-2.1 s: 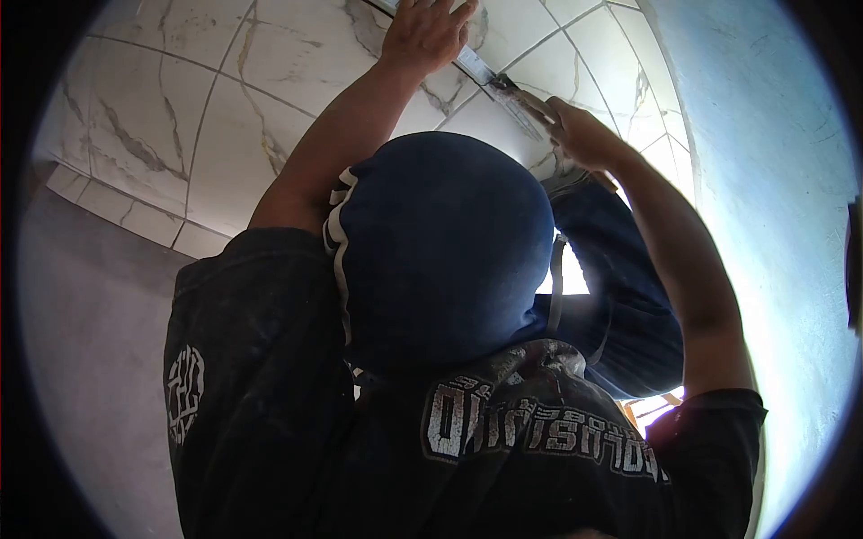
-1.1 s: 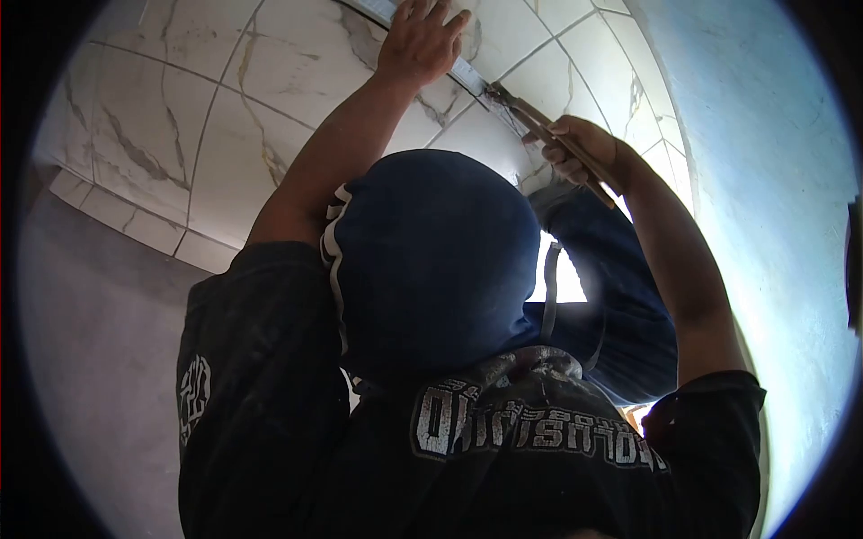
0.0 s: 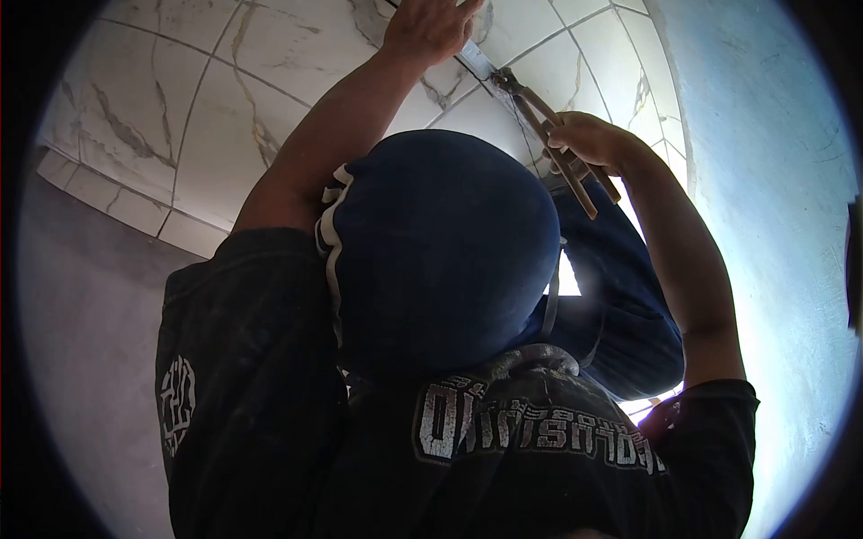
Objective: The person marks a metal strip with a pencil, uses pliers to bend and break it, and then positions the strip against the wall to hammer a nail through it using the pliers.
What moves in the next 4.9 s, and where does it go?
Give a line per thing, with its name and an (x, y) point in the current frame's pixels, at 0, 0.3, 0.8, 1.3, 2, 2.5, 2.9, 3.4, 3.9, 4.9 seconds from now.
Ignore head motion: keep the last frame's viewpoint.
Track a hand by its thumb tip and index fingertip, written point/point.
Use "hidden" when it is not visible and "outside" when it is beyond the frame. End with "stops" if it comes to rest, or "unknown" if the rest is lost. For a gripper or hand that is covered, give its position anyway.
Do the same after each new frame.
long-handled pincer pliers: (550, 132) (550, 129) (550, 133) (548, 131) (549, 129) (549, 125) (561, 116) (564, 105) (548, 129) (555, 125)
right hand: (551, 140)/(545, 140) (548, 140)/(545, 142) (554, 148)/(552, 150) (549, 150)/(554, 152) (548, 141)/(539, 153) (561, 165)/(571, 135) (578, 147)/(587, 113) (590, 127)/(596, 119) (554, 154)/(551, 172) (572, 159)/(574, 148)

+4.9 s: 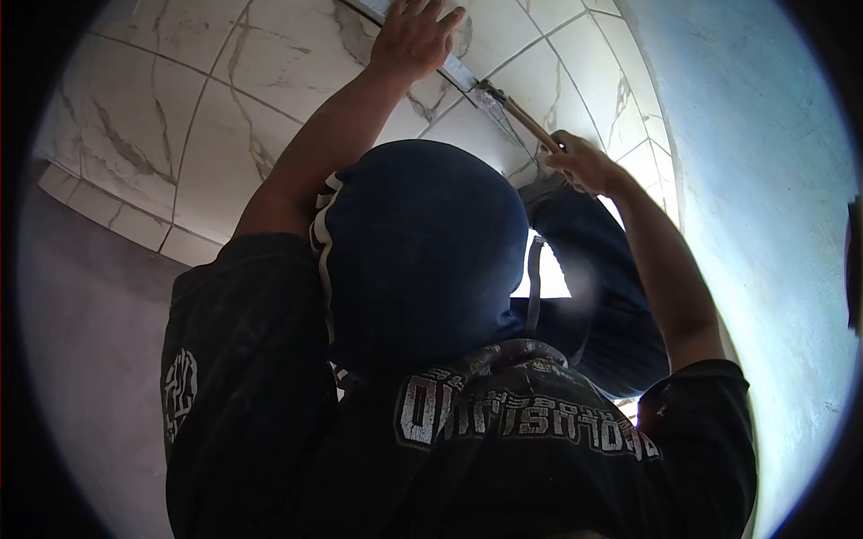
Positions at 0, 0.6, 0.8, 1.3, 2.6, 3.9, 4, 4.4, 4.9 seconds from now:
long-handled pincer pliers: (537, 131) (537, 130) (535, 132) (539, 121) (554, 108) outside outside stops
long silver metal strip: (456, 71) (456, 71) (456, 71) (456, 71) (456, 71) (456, 71) (456, 71) outside (287, 7)
thin piece of tie wire: hidden hidden hidden hidden hidden (294, 91) (299, 92) (320, 67) (329, 29)
left hand: (447, 34)/(458, 8) (447, 33)/(459, 7) (445, 34)/(458, 7) (444, 36)/(459, 10) (460, 41)/(461, 19) (298, 97)/(297, 79) (304, 94)/(301, 79) (320, 70)/(323, 63) (340, 5)/(353, 11)
right hand: (554, 163)/(556, 152) (552, 147)/(542, 165) (548, 169)/(545, 150) (565, 143)/(561, 143) (560, 139)/(549, 131) (444, 13)/outside (403, 28)/outside (393, 32)/(406, 3) (370, 50)/(383, 13)

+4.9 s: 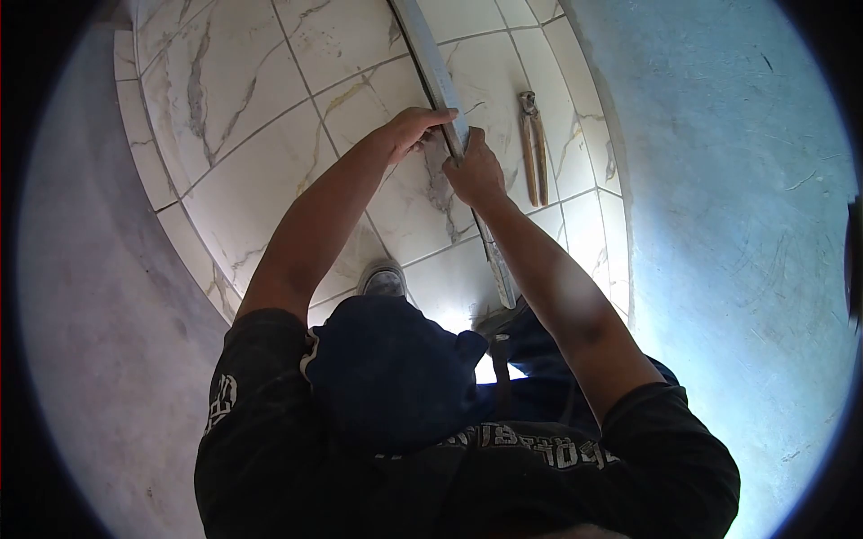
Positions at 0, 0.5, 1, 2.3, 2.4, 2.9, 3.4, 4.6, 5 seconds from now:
long silver metal strip: (444, 97) (442, 106) (402, 41) stops
thin piece of tie wire: (429, 129) (455, 124) (447, 131) (437, 119) (436, 119) (420, 124) (404, 103) (397, 87) (394, 83)
left hand: (449, 117)/(451, 126) (461, 123)/(445, 132) (428, 131)/(428, 137) (420, 112)/(423, 113) (418, 112)/(421, 113) (405, 108)/(410, 111) (393, 77)/(407, 84) (386, 84)/(383, 83) (380, 91)/(383, 82)
right hand: (449, 162)/(469, 139) (468, 110)/(464, 112) (468, 118)/(469, 120) (458, 110)/(458, 114) (459, 109)/(462, 113) (429, 130)/(467, 103) (426, 116)/(450, 99) (410, 86)/(411, 84) (401, 86)/(405, 82)

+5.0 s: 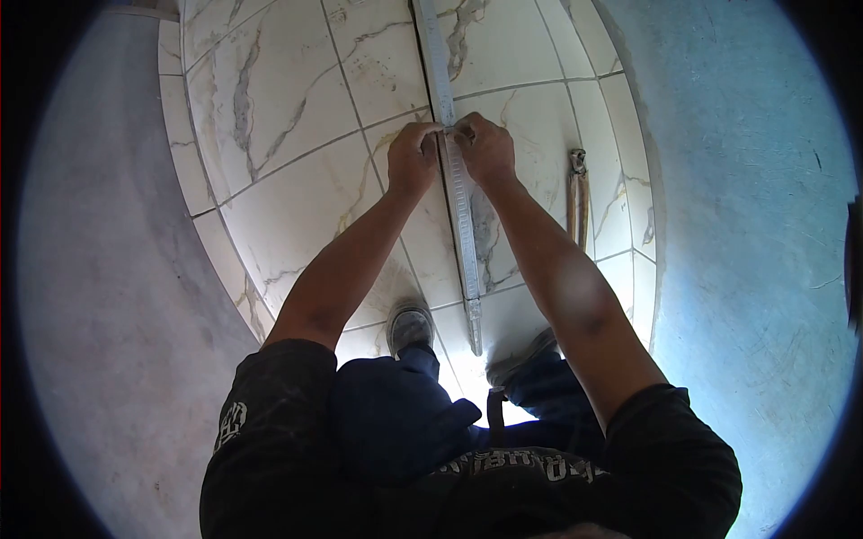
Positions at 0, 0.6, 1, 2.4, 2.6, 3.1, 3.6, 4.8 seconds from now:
long silver metal strip: (444, 110) (444, 110) (444, 110) (453, 151) (452, 149) (455, 147) (452, 151) (445, 105)
left hand: (433, 136)/(437, 127) (439, 133)/(438, 130) (436, 130)/(431, 132) (440, 106)/(466, 91) (436, 102)/(461, 84) (438, 110)/(463, 79) stops
right hand: (455, 134)/(459, 129) (452, 136)/(451, 129) (460, 129)/(461, 127) (452, 135)/(446, 131) (447, 133)/(443, 127) (463, 128)/(468, 133) (452, 138)/(436, 111) (455, 130)/(458, 139)

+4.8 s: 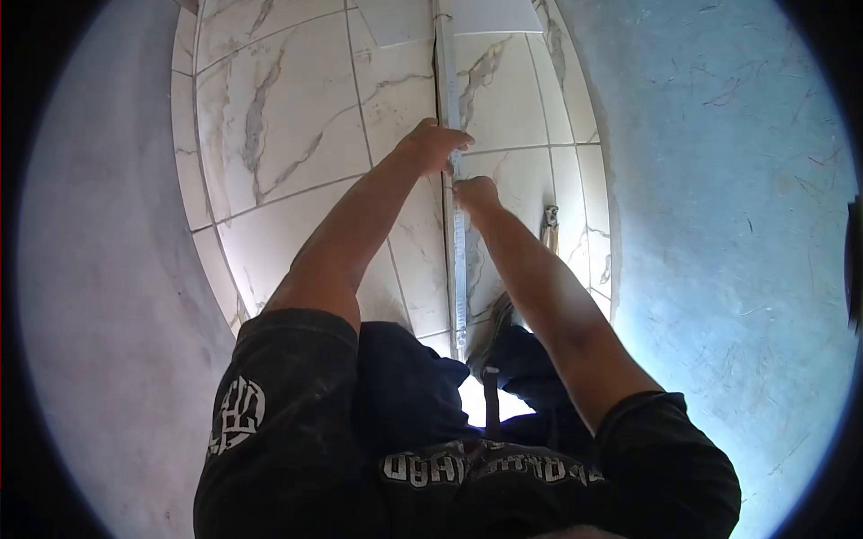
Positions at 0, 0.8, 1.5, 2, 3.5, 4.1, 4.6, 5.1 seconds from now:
long-handled pincer pliers: (550, 234) (549, 248) (546, 223) (511, 214) (498, 208) (490, 218) (472, 235) (471, 231)
long silver metal strip: (452, 162) (453, 185) (455, 192) (452, 199) (448, 204) stops
right hand: (455, 184)/(456, 191) (535, 255)/(557, 246) (548, 242)/(539, 233) (527, 243)/(517, 236) (513, 221)/(517, 217) (485, 229)/(482, 228) (469, 251)/(486, 246) (472, 238)/(458, 244)

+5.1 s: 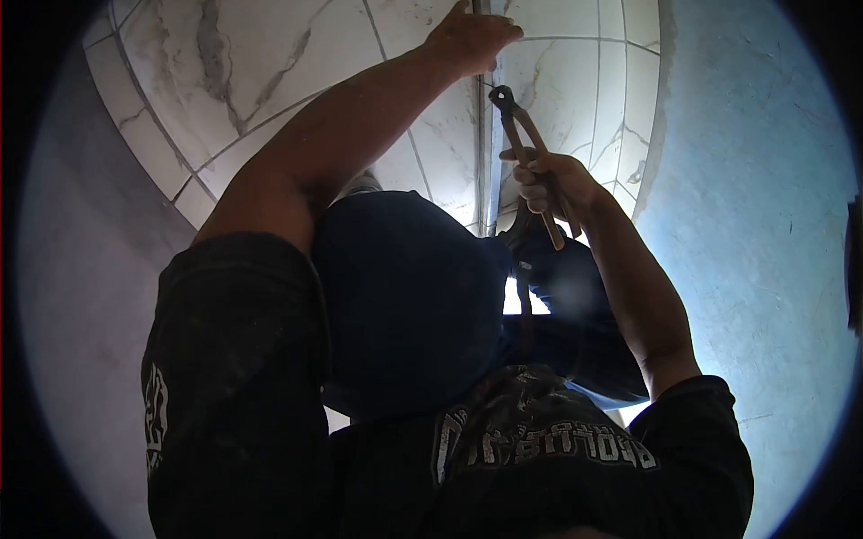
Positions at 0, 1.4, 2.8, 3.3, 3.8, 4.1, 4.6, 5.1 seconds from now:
long-handled pincer pliers: (533, 159) (511, 158) (501, 165) (523, 163) (510, 164) (502, 164) (524, 158) (516, 162)
right hand: (529, 162)/(506, 159) (505, 169)/(516, 157) (489, 179)/(501, 161) (522, 160)/(502, 168) (497, 189)/(515, 163) (489, 185)/(506, 162) (523, 167)/(527, 174) (505, 175)/(502, 179)

